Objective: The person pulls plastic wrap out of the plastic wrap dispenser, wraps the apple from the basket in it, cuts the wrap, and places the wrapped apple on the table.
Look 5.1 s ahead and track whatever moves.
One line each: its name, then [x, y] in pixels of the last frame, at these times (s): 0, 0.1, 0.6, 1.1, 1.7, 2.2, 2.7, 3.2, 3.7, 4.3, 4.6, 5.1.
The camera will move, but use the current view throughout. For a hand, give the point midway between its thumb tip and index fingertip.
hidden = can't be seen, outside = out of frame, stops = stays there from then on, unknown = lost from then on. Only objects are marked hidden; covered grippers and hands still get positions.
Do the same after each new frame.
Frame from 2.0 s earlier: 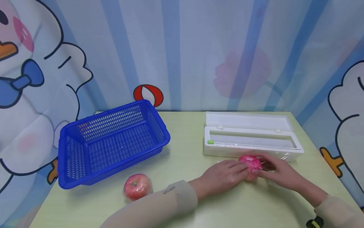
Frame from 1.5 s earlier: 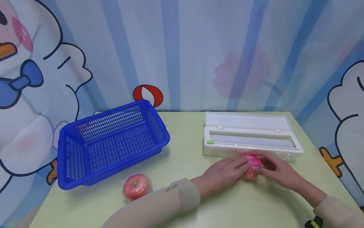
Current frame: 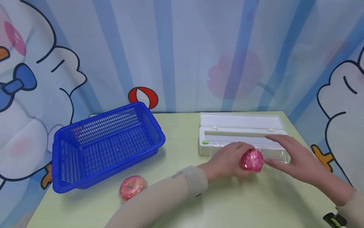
bright pink apple: [252, 160] [251, 159] [251, 154] [250, 151] [252, 141] [257, 122] [260, 106] [264, 95] [270, 83] [278, 78] [286, 94] [288, 132]
clear plastic wrap sheet: [254, 158] [253, 158] [251, 154] [251, 151] [252, 141] [256, 127] [256, 114] [259, 104] [265, 95] [271, 92] [281, 102] [287, 136]
left hand: [246, 158] [246, 157] [246, 152] [245, 143] [246, 131] [251, 116] [254, 100] [258, 90] [264, 78] [272, 73] [278, 87] [279, 121]
right hand: [257, 148] [256, 152] [247, 154] [244, 149] [247, 140] [251, 123] [254, 108] [257, 98] [264, 87] [271, 84] [277, 98] [278, 131]

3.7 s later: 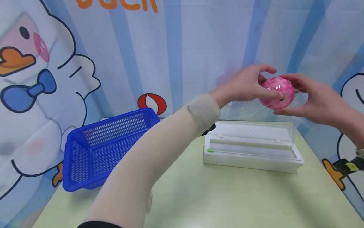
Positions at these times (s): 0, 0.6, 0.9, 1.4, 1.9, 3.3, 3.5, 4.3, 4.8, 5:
bright pink apple: [277, 92] [284, 88] [293, 104] [294, 141] [286, 162] [275, 194] [273, 197] [264, 198] stops
clear plastic wrap sheet: [271, 104] [277, 101] [287, 112] [293, 146] [285, 166] [276, 191] [273, 193] [252, 188] stops
left hand: [270, 88] [278, 83] [284, 96] [284, 131] [276, 151] [266, 178] [264, 180] [258, 185] [255, 186] [249, 179]
right hand: [271, 97] [278, 93] [283, 107] [284, 141] [277, 159] unknown

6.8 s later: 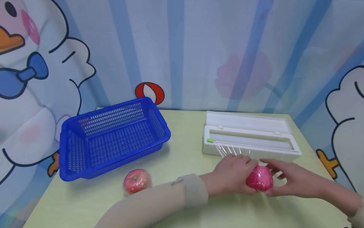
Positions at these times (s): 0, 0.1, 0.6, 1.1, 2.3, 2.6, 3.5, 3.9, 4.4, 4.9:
bright pink apple: [259, 179] [259, 175] [259, 168] [258, 166] [260, 161] [259, 160] [257, 151] [258, 148] [265, 126] [269, 109]
clear plastic wrap sheet: [256, 168] [256, 166] [257, 171] [256, 170] [266, 167] [263, 165] [257, 153] [259, 150] [265, 129] [267, 116]
left hand: [249, 175] [250, 173] [250, 167] [247, 163] [250, 158] [249, 157] [249, 150] [249, 148] [254, 128] [258, 112]
right hand: [255, 171] [256, 169] [255, 166] [252, 161] [253, 155] [253, 154] [251, 150] [253, 147] [260, 128] [264, 112]

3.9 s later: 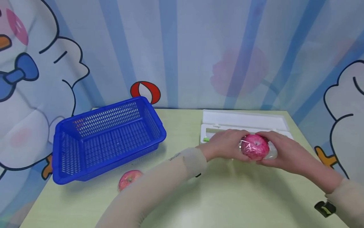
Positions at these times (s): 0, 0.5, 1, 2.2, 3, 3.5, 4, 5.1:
bright pink apple: [255, 147] [261, 124] [265, 107] [272, 132] [256, 176] [251, 175] [249, 175] [245, 173]
clear plastic wrap sheet: [256, 149] [261, 128] [264, 114] [271, 135] [254, 172] [249, 172] [247, 173] [242, 172]
left hand: [246, 146] [251, 127] [254, 111] [260, 135] [246, 175] [243, 173] [242, 172] [241, 168]
right hand: [250, 146] [257, 126] [261, 111] [266, 134] [249, 173] [244, 173] [242, 173] [239, 169]

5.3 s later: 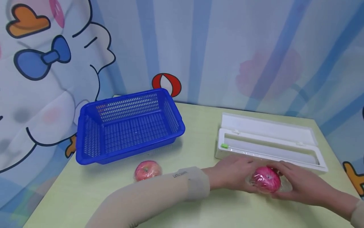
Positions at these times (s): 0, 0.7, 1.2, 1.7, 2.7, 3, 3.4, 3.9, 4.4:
left hand: [260, 173] [234, 153] [224, 141] [225, 142] [227, 140] [226, 140] [225, 142] stops
right hand: [260, 175] [270, 166] [258, 148] [240, 142] [228, 144] [228, 144] [223, 145] [225, 145] [233, 148]

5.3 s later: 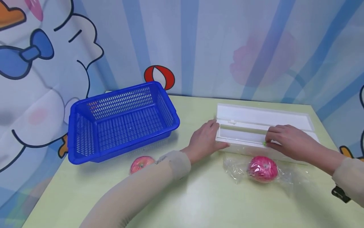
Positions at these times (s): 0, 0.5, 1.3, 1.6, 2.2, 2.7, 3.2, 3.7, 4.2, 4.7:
green cutter slider: [265, 143] [284, 148] [308, 151] [313, 152] [321, 153] stops
left hand: [220, 136] [220, 136] [219, 135] [219, 135] [219, 135] [223, 136] [223, 140] [224, 148] [224, 157] [226, 160]
right hand: [260, 145] [276, 148] [300, 151] [304, 151] [292, 148] [283, 152] [286, 156] [288, 161] [287, 166] [282, 167]

